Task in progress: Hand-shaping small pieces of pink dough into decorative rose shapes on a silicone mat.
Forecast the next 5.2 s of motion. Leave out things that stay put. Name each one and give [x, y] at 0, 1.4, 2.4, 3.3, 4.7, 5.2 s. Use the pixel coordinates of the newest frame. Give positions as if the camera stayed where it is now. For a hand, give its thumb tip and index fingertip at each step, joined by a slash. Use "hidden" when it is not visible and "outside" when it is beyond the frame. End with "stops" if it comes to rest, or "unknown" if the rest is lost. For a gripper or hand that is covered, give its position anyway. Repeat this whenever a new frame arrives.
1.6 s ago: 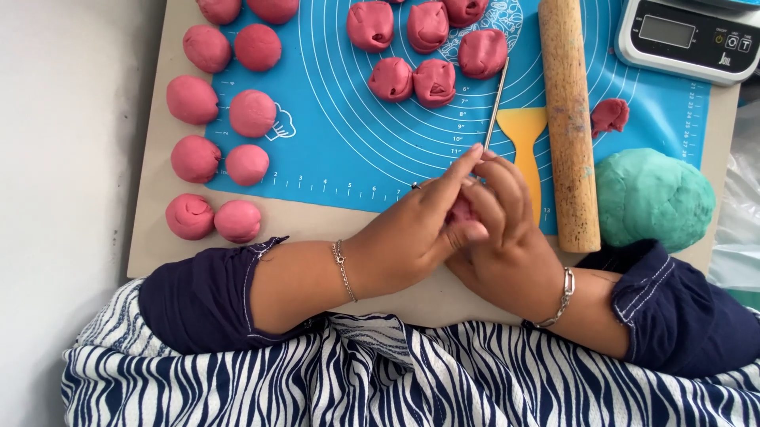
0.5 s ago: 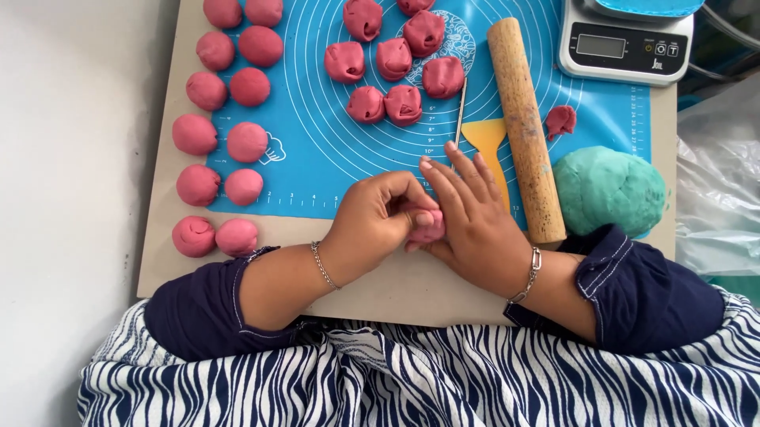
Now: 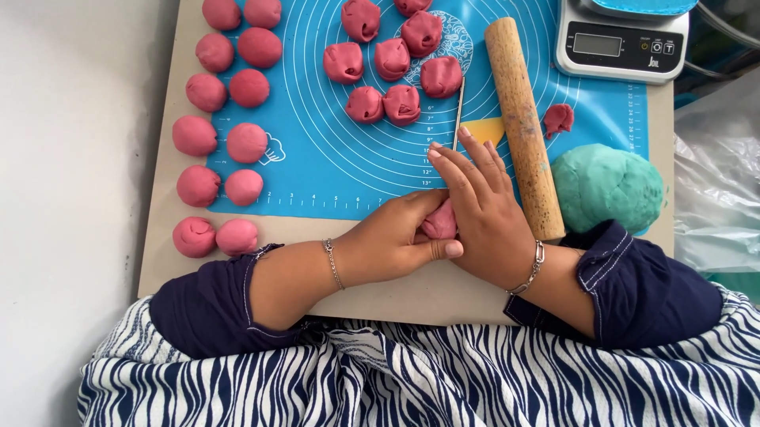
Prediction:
pink dough ball: [439, 222] [395, 216] [396, 207] [434, 202] [456, 225] [442, 221]
left hand: [462, 249]/[461, 216] [406, 159]/[397, 218] [433, 196]/[386, 218] [435, 205]/[455, 187] [416, 181]/[432, 181] [406, 177]/[427, 169]
right hand: [427, 219]/[431, 157] [403, 246]/[418, 168] [403, 252]/[421, 165] [413, 219]/[439, 141] [426, 236]/[430, 215] [428, 223]/[420, 210]

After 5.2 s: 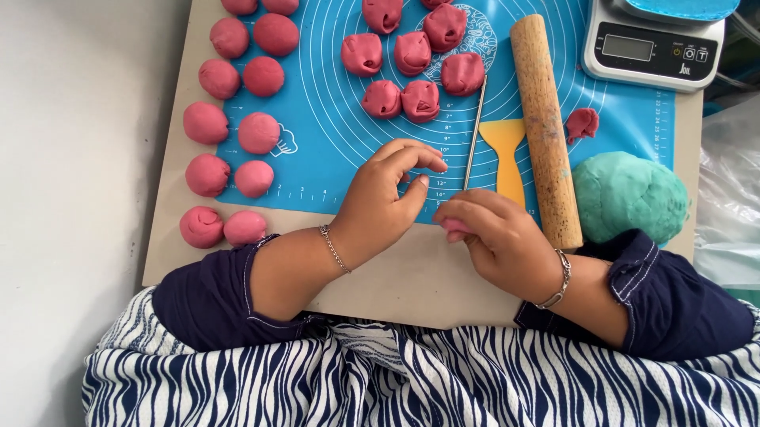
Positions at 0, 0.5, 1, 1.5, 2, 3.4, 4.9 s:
pink dough ball: [457, 224] [463, 214] [450, 236] [463, 230] [435, 188] [452, 203] hidden
left hand: [422, 177]/[445, 170] [425, 180]/[447, 167] [428, 183]/[448, 175] [433, 171]/[458, 170] [444, 195]/[467, 179] [454, 195]/[444, 204] [405, 119]/[399, 143]
right hand: [443, 225]/[435, 212] [446, 219]/[442, 186] [450, 226]/[435, 229] [465, 214]/[438, 223] [422, 252]/[437, 174] [443, 221]/[445, 164] [406, 252]/[369, 233]

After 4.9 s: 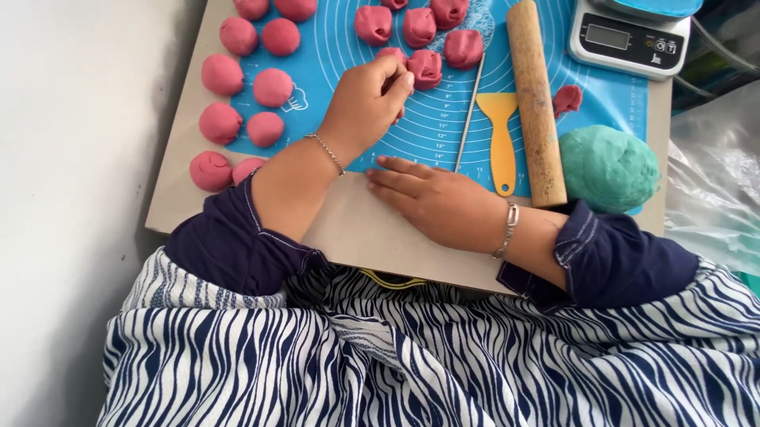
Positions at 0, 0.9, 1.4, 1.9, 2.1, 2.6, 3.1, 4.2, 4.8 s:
pink dough ball: hidden hidden [423, 210] [415, 202] [412, 199] [409, 199] [409, 206] hidden [396, 195]
right hand: [404, 205]/[370, 184] [382, 217]/[373, 211] [422, 211]/[397, 198] [401, 217]/[387, 196] [410, 205]/[386, 177] [408, 217]/[383, 164] [414, 216]/[392, 203] [378, 211]/[362, 167] [389, 195]/[376, 170]

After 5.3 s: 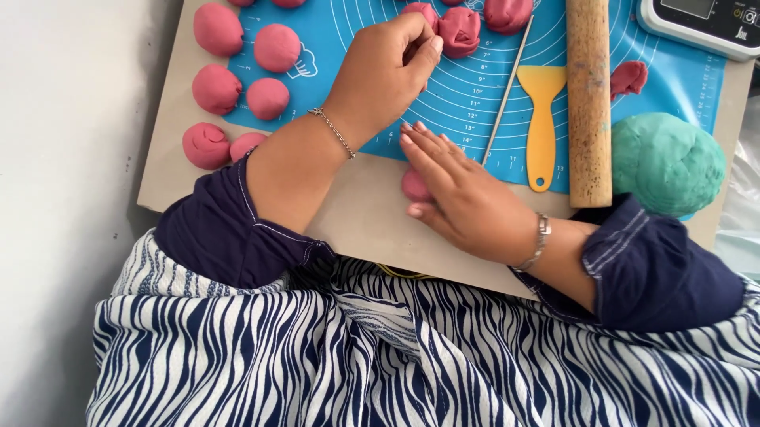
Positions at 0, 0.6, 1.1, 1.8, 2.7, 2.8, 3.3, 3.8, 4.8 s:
left hand: [440, 41]/[425, 66] [441, 42]/[425, 70] [458, 113]/[412, 120] [424, 206]/[416, 172] [423, 217]/[468, 110] [419, 215]/[474, 109] [418, 215]/[482, 112] [460, 114]/[443, 103] [410, 185]/[393, 169]
right hand: [406, 209]/[402, 138] [421, 199]/[426, 152] [439, 204]/[447, 163] [448, 182]/[443, 175] [469, 189]/[433, 165] [469, 190]/[434, 162] [470, 191]/[428, 164] [454, 181]/[421, 154] [453, 175]/[451, 167]

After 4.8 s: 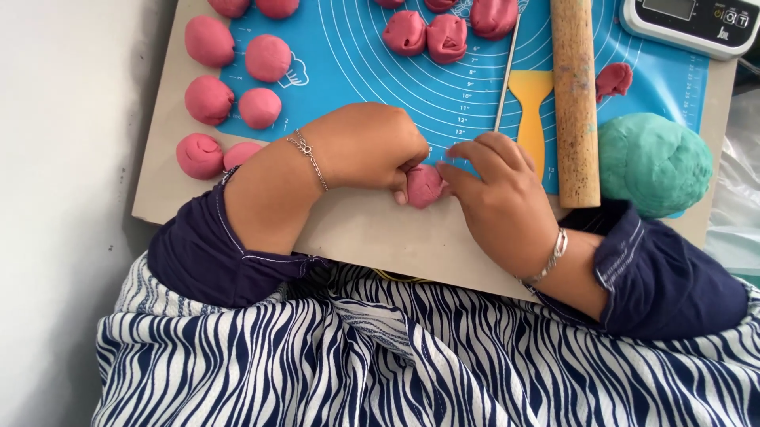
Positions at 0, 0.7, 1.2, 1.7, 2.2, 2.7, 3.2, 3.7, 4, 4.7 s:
pink dough ball: [425, 186] [425, 186] [419, 186] [426, 182] [421, 190] [428, 190] [435, 188] [454, 155] [444, 141] [448, 140]
left hand: [406, 190]/[388, 175] [402, 180]/[395, 184] [404, 181]/[399, 176] [402, 149]/[395, 147] [398, 111]/[379, 119] [401, 105]/[383, 115] [452, 203]/[401, 157] [429, 154]/[438, 137] [433, 156]/[438, 122] [430, 150]/[424, 136]
right hand: [448, 180]/[445, 171] [478, 205]/[433, 165] [449, 221]/[417, 180] [437, 184]/[418, 148] [413, 190]/[423, 156] [414, 202]/[390, 168] [474, 150]/[454, 136] [474, 140]/[454, 128] [448, 153]/[453, 112] [448, 153]/[452, 108]

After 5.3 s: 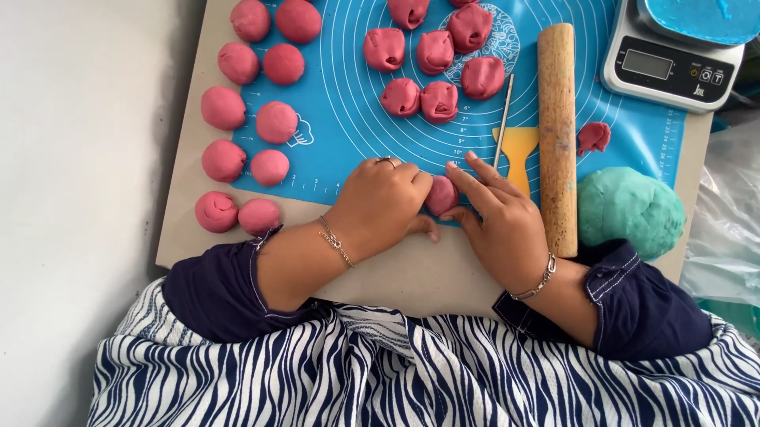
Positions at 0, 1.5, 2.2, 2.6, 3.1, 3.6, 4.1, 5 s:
left hand: [432, 230]/[417, 194] [429, 188]/[422, 179] [430, 212]/[432, 167] [427, 208]/[423, 181] [370, 231]/[369, 188] [359, 240]/[359, 191] stops
right hand: [446, 205]/[449, 170] [458, 206]/[435, 181] [458, 200]/[438, 173] [439, 210]/[428, 177] [419, 235]/[403, 215] [407, 244]/[389, 219] [393, 244]/[376, 212] [390, 231]/[374, 200]

